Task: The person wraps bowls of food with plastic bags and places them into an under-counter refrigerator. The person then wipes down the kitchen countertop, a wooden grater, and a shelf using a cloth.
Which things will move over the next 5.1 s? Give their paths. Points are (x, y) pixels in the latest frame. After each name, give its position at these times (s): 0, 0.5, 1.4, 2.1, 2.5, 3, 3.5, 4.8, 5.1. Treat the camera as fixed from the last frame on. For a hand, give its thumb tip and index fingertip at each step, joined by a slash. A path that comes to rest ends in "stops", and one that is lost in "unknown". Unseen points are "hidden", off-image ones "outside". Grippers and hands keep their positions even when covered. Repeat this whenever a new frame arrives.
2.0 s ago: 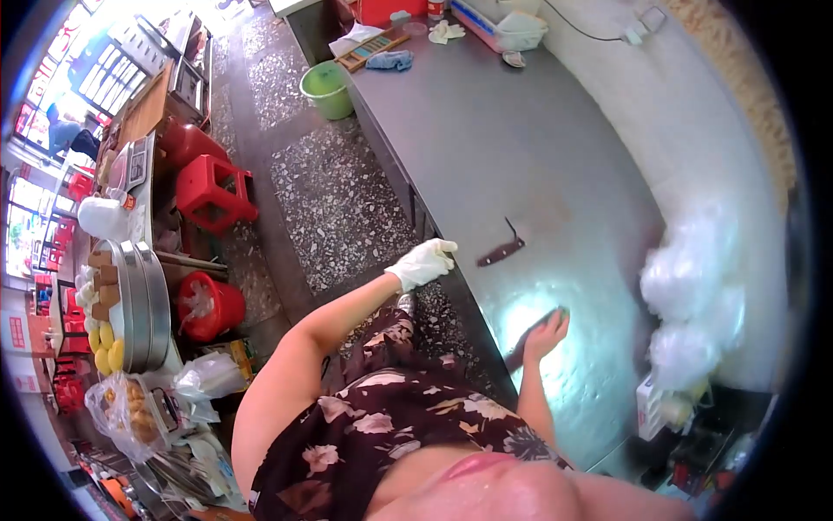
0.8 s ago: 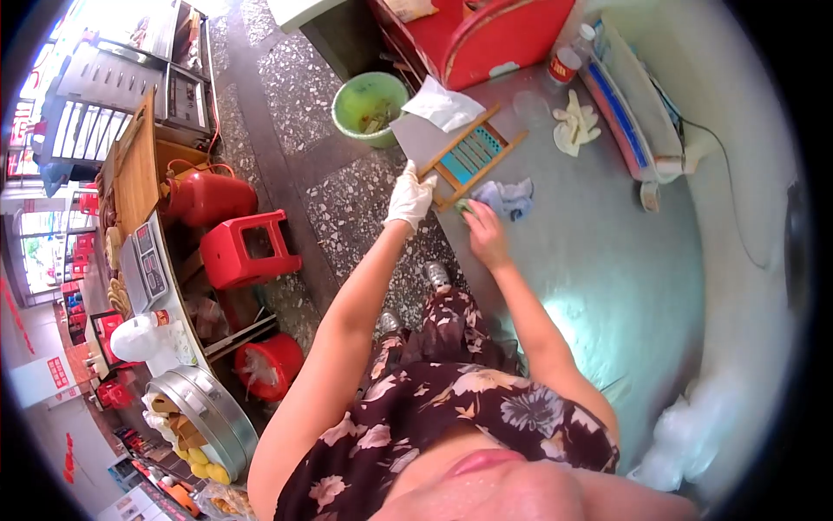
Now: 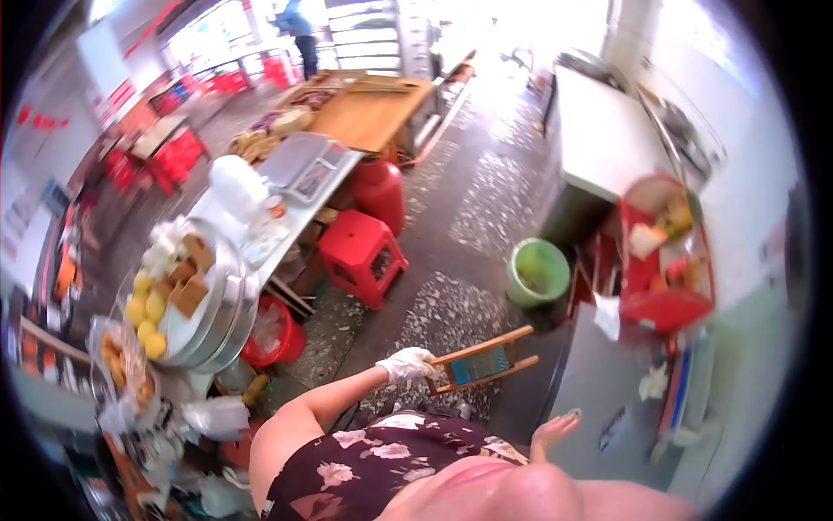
green cleaning cloth: (573, 414) (575, 403) hidden hidden (526, 474) (528, 473) (529, 472) (538, 468) (538, 469)
wooden grater with blue plate: (479, 363) (377, 322) (352, 323) (360, 321) (358, 326) (376, 332) (382, 287) (343, 183) (372, 198)
left hand: (436, 375)/(435, 370) (362, 360)/(364, 356) (334, 362)/(339, 359) (341, 360)/(345, 357) (342, 364)/(346, 360) (354, 368)/(357, 363) (357, 336)/(364, 329) (365, 274)/(367, 278) (389, 298)/(386, 298)
right hand: (560, 418)/(576, 414) (546, 414)/(576, 404) (527, 450)/(545, 444) (521, 454)/(539, 450) (520, 460)/(537, 457) (518, 474)/(531, 474) (524, 474)/(537, 474) stops

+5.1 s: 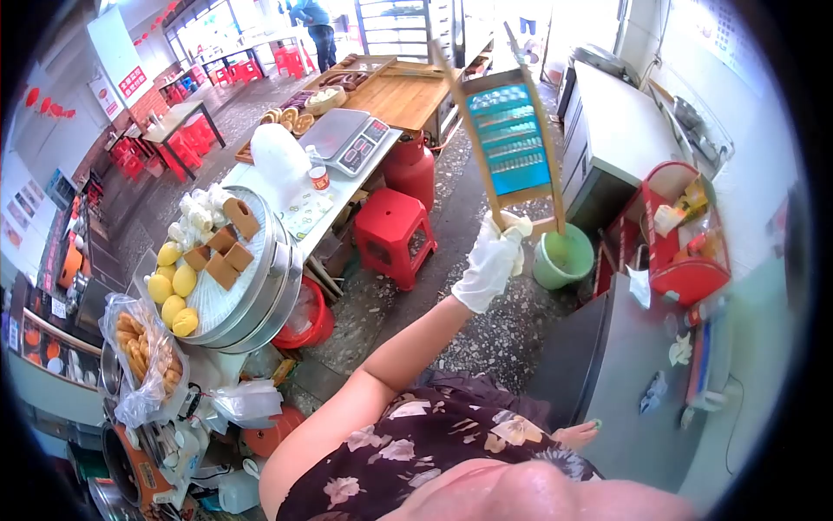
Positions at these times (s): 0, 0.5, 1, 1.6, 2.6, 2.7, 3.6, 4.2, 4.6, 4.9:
green cleaning cloth: (595, 425) (596, 424) (595, 424) (594, 424) (593, 425) (594, 424) (673, 300) (673, 227) (673, 236) (681, 225)
wooden grater with blue plate: (509, 135) (561, 281) (500, 273) (477, 236) (345, 130) (353, 118) (640, 360) (661, 340) stops
white and orange packet: (669, 219) (669, 219) (669, 219) (669, 219) (669, 219) (669, 219) (669, 219) (667, 208) (657, 174) (625, 159)
left hand: (526, 221)/(518, 224) (510, 326)/(502, 322) (475, 326)/(468, 327) (454, 295)/(450, 296) (305, 213)/(338, 233) (314, 204)/(344, 217) (623, 343)/(615, 341) (675, 200)/(673, 189) (659, 152)/(661, 151) (629, 148)/(631, 144)
right hand: (581, 428)/(598, 425) (579, 430)/(595, 425) (580, 429)/(596, 424) (579, 428)/(596, 423) (577, 419)/(596, 412) (577, 424)/(595, 417) (662, 320)/(664, 308) (670, 232)/(668, 236) (660, 235)/(665, 250) (670, 231)/(677, 241)

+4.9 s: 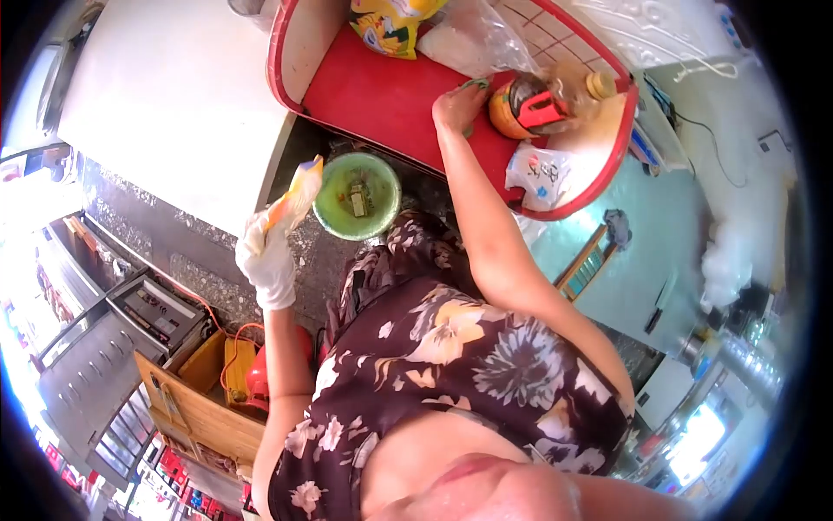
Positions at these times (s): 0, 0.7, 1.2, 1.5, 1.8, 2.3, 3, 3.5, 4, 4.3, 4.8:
green cleaning cloth: (476, 89) (363, 76) (377, 105) (465, 149) (481, 188) (521, 254) (521, 254) (483, 197) (484, 179) (491, 163) (503, 135)
white and orange packet: (294, 199) (317, 234) (330, 242) (336, 213) (374, 129) (337, 93) (337, 95) (321, 114) stops
cooking oil bottle with red handle: (540, 104) (540, 104) (540, 104) (540, 104) (540, 104) (555, 119) (437, 118) (357, 79) stops
small white printed bag: (540, 175) (540, 175) (540, 175) (540, 175) (540, 175) (540, 175) (540, 175) (540, 175) (556, 182) (545, 157) (389, 168)
left hand: (281, 216)/(272, 210) (302, 257)/(294, 256) (313, 272)/(306, 269) (324, 235)/(323, 230) (368, 141)/(371, 130) (332, 84)/(324, 74) (322, 82)/(314, 76) (327, 166)/(326, 148) (553, 204)/(562, 190) (551, 164)/(551, 156) (380, 179)/(387, 184)
right hand: (453, 88)/(475, 81) (343, 80)/(331, 64) (360, 118)/(338, 121) (456, 160)/(436, 160) (493, 188)/(474, 182) (592, 125)/(628, 124) (447, 108)/(462, 76) (490, 183)/(496, 165) (479, 179)/(486, 170) (481, 174)/(488, 159) (514, 154)/(512, 144)

